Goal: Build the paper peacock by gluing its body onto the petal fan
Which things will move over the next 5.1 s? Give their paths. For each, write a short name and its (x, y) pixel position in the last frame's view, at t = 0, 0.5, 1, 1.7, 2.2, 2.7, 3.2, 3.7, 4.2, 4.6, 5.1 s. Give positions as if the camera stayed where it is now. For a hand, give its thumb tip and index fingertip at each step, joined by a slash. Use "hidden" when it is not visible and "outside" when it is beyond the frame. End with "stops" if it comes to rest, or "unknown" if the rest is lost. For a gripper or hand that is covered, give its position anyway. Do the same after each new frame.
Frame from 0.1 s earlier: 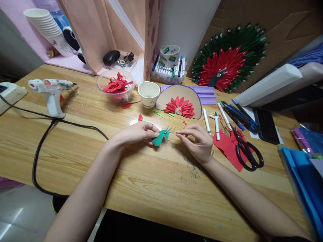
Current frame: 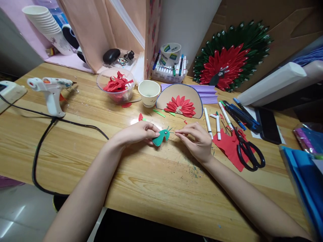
green paper peacock body: (160, 137) (161, 138) (160, 137) (160, 137) (160, 137) (151, 122) (153, 124) (159, 134) (159, 133) (160, 136) (159, 138)
left hand: (163, 136)/(163, 138) (163, 136)/(164, 138) (162, 136)/(163, 138) (162, 136)/(163, 139) (162, 135)/(163, 139) (155, 120)/(155, 121) (158, 123)/(157, 124) (159, 131)/(161, 135) (159, 131)/(162, 134) (160, 133)/(163, 137) (161, 134)/(162, 139)
right hand: (178, 134)/(176, 133) (176, 134)/(174, 134) (177, 134)/(173, 133) (177, 136)/(174, 134) (178, 135)/(175, 131) (170, 127)/(169, 126) (170, 127)/(169, 128) (176, 127)/(174, 127) (175, 128)/(174, 128) (176, 128)/(175, 128) (172, 133)/(171, 132)

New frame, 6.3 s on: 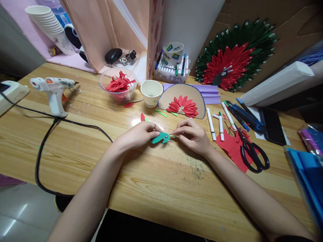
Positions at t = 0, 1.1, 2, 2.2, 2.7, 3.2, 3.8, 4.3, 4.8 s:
green paper peacock body: (161, 138) (156, 138) (153, 134) (153, 134) (153, 134) (153, 134) (160, 134) (162, 133) (163, 132)
left hand: (164, 135)/(164, 140) (156, 134)/(155, 134) (152, 130)/(152, 134) (152, 130)/(152, 133) (151, 130)/(151, 133) (152, 130)/(152, 133) (164, 132)/(162, 137) (164, 131)/(163, 135) (163, 129)/(164, 131)
right hand: (179, 133)/(172, 135) (171, 133)/(170, 134) (171, 133)/(169, 134) (170, 133)/(169, 134) (169, 133)/(169, 134) (168, 133)/(168, 135) (181, 130)/(178, 129) (183, 122)/(183, 123) (178, 126)/(179, 129)

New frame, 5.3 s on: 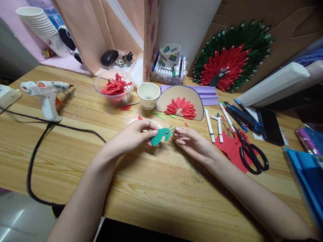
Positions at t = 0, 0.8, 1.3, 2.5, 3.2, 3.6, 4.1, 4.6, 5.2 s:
left hand: (160, 132)/(162, 134) (161, 133)/(162, 135) (162, 133)/(162, 135) (162, 133)/(162, 135) (162, 134)/(162, 135) (157, 131)/(156, 133) (154, 132)/(155, 135) stops
right hand: (176, 130)/(178, 131) (178, 127)/(179, 129) (177, 128)/(178, 129) (183, 131)/(177, 128) (184, 132)/(176, 126) (190, 116)/(186, 111) (173, 117)/(172, 119) (171, 117)/(171, 119) (170, 118)/(170, 120)

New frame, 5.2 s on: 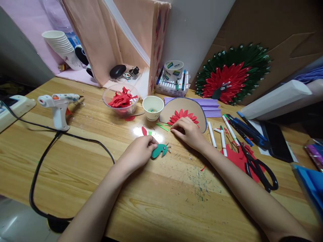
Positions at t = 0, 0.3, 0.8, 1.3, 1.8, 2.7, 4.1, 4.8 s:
right hand: (173, 129)/(173, 131) (172, 129)/(172, 131) (171, 128)/(170, 130) (171, 143)/(170, 144) (171, 143)/(170, 144) (171, 143)/(170, 145) (171, 143)/(170, 144) (170, 141)/(168, 144)

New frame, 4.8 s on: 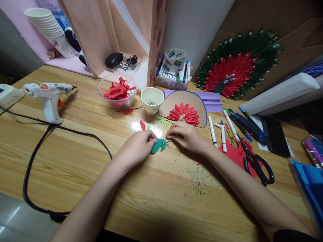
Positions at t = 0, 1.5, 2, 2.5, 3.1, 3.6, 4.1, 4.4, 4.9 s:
green paper peacock body: (158, 145) (164, 125) (165, 129) (165, 130) (164, 129) (166, 130) (167, 129) (166, 129) (155, 119)
left hand: (156, 139)/(157, 143) (163, 123)/(160, 122) (166, 126)/(162, 126) (166, 128)/(162, 126) (164, 127)/(162, 126) (166, 128)/(162, 126) (167, 127)/(163, 126) (165, 127)/(163, 126) (155, 117)/(151, 116)
right hand: (169, 136)/(166, 139) (177, 115)/(171, 116) (176, 117)/(172, 117) (176, 119)/(174, 120) (180, 114)/(179, 116) (201, 102)/(204, 110) (184, 122)/(178, 124) (180, 128)/(177, 126) (198, 115)/(198, 120)

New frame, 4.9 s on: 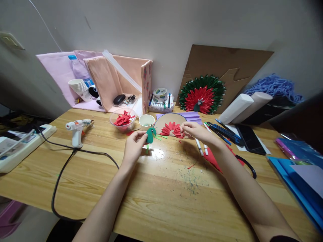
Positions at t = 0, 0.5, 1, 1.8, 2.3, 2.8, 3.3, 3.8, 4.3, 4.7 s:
green paper peacock body: (150, 135) (156, 139) (157, 139) (168, 145) (167, 149) (168, 151) (169, 154) (169, 157) stops
left hand: (150, 134)/(148, 134) (155, 136)/(153, 136) (157, 137)/(155, 137) (167, 145)/(164, 144) (165, 143)/(165, 145) (167, 145)/(167, 145) (165, 142)/(165, 143) (167, 146)/(165, 147) stops
right hand: (180, 129)/(181, 132) (177, 146)/(176, 147) (174, 150)/(174, 152) (172, 143)/(171, 146) (169, 147)/(169, 150) (173, 144)/(171, 142) (170, 149)/(170, 150) (171, 154)/(170, 155) stops

